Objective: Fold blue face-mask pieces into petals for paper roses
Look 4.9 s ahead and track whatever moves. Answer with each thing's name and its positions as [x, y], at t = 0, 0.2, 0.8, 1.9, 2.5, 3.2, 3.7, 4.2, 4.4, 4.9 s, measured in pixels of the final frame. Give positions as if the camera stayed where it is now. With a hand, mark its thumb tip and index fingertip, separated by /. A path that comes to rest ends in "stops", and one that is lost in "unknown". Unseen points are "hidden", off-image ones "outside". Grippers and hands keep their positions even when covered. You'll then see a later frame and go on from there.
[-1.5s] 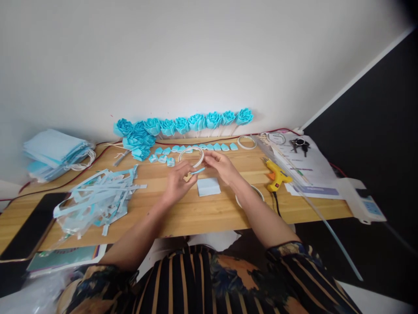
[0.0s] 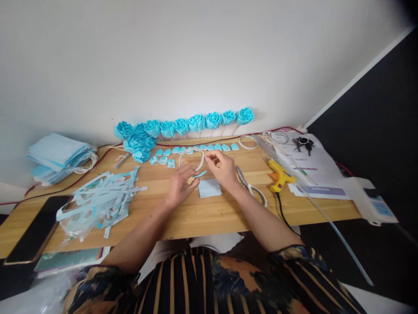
folded blue mask petal: [200, 174] [197, 174] [194, 171] [187, 172] [190, 179] [189, 178] [194, 175] [192, 183] [194, 181] [199, 180]
thin white tape roll: [191, 160] [193, 159] [190, 159] [201, 168] [202, 174] [203, 172] [204, 166] [210, 175] [211, 175] [201, 165]
white-handled scissors: [251, 189] [251, 189] [251, 189] [245, 223] [227, 208] [233, 200] [242, 218] [247, 183] [239, 179] [247, 179]
left hand: [198, 175]/[199, 176] [196, 173]/[197, 175] [194, 171]/[194, 175] [188, 173]/[184, 173] [191, 180]/[188, 182] [190, 179]/[186, 182] [195, 175]/[190, 179] [193, 186]/[188, 188] [194, 183]/[192, 183] [203, 183]/[196, 185]
right hand: [207, 158]/[205, 159] [213, 151]/[214, 153] [225, 143]/[220, 148] [274, 213]/[229, 198] [244, 179]/[211, 190] [237, 179]/[218, 183] [261, 204]/[221, 199] [227, 179]/[234, 166] [221, 176]/[228, 164] [233, 175]/[233, 159]

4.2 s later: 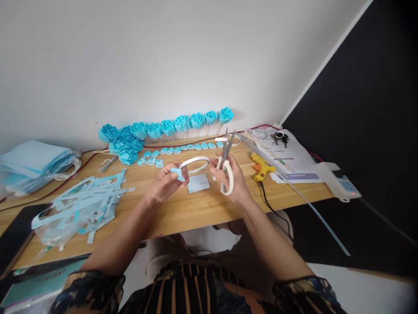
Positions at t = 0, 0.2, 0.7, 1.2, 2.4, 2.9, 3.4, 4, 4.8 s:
folded blue mask petal: [178, 174] [179, 171] [184, 171] [186, 175] [186, 172] [188, 174] [190, 176] [191, 176] [186, 170]
thin white tape roll: [194, 165] [198, 164] [191, 155] [197, 159] [192, 157] [194, 159] [196, 161] [196, 162] [188, 154]
white-handled scissors: [226, 166] [220, 163] [228, 160] [219, 195] [216, 203] [225, 175] [217, 172] [216, 172] [235, 178]
left hand: [178, 174]/[175, 179] [179, 171]/[178, 174] [188, 173]/[183, 177] [189, 177]/[183, 181] [189, 175]/[184, 177] [189, 175]/[185, 178] [193, 177]/[189, 181] [193, 177]/[188, 181] [190, 172]/[184, 173]
right hand: [210, 168]/[217, 156] [205, 166]/[211, 155] [215, 162]/[215, 150] [224, 184]/[199, 192] [236, 209]/[198, 204] [216, 178]/[219, 160] [210, 174]/[213, 158] [212, 174]/[212, 163] [234, 177]/[227, 176]

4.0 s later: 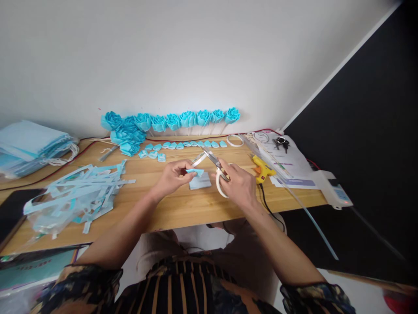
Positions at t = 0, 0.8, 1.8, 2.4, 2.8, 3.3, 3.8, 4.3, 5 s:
folded blue mask petal: [196, 172] [190, 165] [205, 158] [190, 169] [190, 169] [191, 171] [192, 171] [192, 174] [193, 174]
thin white tape roll: [199, 160] [191, 151] [211, 158] stops
white-handled scissors: [220, 171] [243, 180] [241, 189] [235, 193] stops
left hand: [199, 173]/[192, 177] [195, 168]/[188, 168] [206, 160]/[203, 160] [193, 170]/[188, 172] [193, 170]/[188, 172] [194, 171]/[190, 174] [194, 172]/[190, 175] stops
right hand: [216, 172]/[216, 161] [239, 177]/[231, 175] [237, 180]/[232, 186] [226, 167]/[225, 172] [223, 168]/[221, 169] [228, 165]/[225, 167] [204, 172]/[204, 174] [202, 169]/[201, 170] [198, 171]/[197, 171]

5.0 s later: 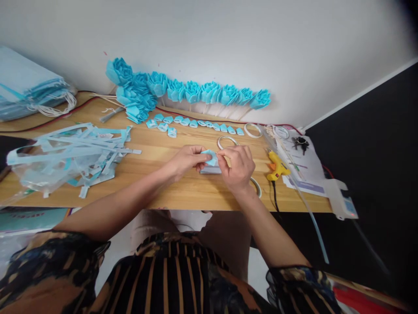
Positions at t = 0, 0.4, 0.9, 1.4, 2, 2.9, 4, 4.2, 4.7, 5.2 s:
left hand: [211, 157]/[207, 160] [211, 156]/[207, 159] [210, 156]/[208, 158] [209, 153]/[206, 155] [215, 165]/[210, 166] [213, 157]/[206, 158] [216, 164]/[208, 165] [215, 161]/[206, 162] [213, 167]/[205, 168] [216, 160]/[206, 164]
right hand: [218, 154]/[217, 154] [216, 159]/[213, 157] [215, 159]/[211, 157] [207, 170]/[206, 154] [216, 162]/[208, 149] [221, 156]/[216, 144] [217, 147]/[214, 135] [230, 143]/[223, 135] [227, 161]/[224, 148] [260, 172]/[256, 164]

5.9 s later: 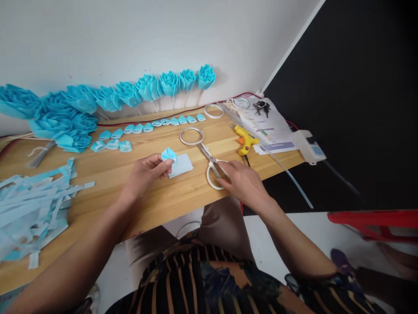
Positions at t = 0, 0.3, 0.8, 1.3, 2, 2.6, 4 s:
folded blue mask petal: [168, 156] [170, 156] [170, 156] [171, 158] [170, 158] [175, 164] [173, 163]
white-handled scissors: [214, 168] [226, 174] [211, 177] stops
left hand: [173, 161]/[169, 171] [173, 162]/[170, 171] [174, 162]/[170, 172] [175, 162]/[170, 172] [177, 163]/[171, 173] [179, 169]/[169, 182] [175, 165]/[168, 177]
right hand: [220, 178]/[218, 164] [229, 181]/[224, 170] [237, 157]/[230, 151] [209, 152]/[207, 153] [213, 144]/[213, 149] [186, 159]/[176, 161] [185, 162]/[175, 165]

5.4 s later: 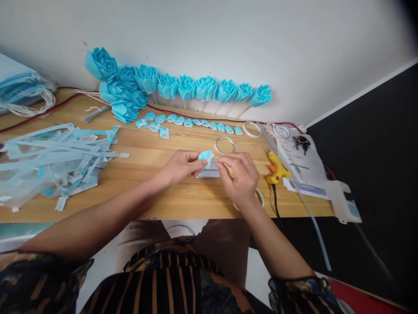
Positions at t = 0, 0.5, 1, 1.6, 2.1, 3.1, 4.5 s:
folded blue mask petal: [206, 158] [206, 163] [207, 161] [208, 161] [206, 162] [208, 160] [204, 138]
left hand: [207, 163]/[196, 172] [209, 167]/[198, 174] [206, 167]/[197, 173] [207, 166]/[197, 174] [208, 166]/[197, 175] [210, 166]/[202, 170] [194, 140]/[194, 143]
right hand: [219, 163]/[216, 161] [216, 165]/[212, 166] [227, 161]/[222, 160] [221, 163]/[217, 162] [216, 166]/[210, 163] [212, 163]/[208, 148] [206, 141]/[202, 124]

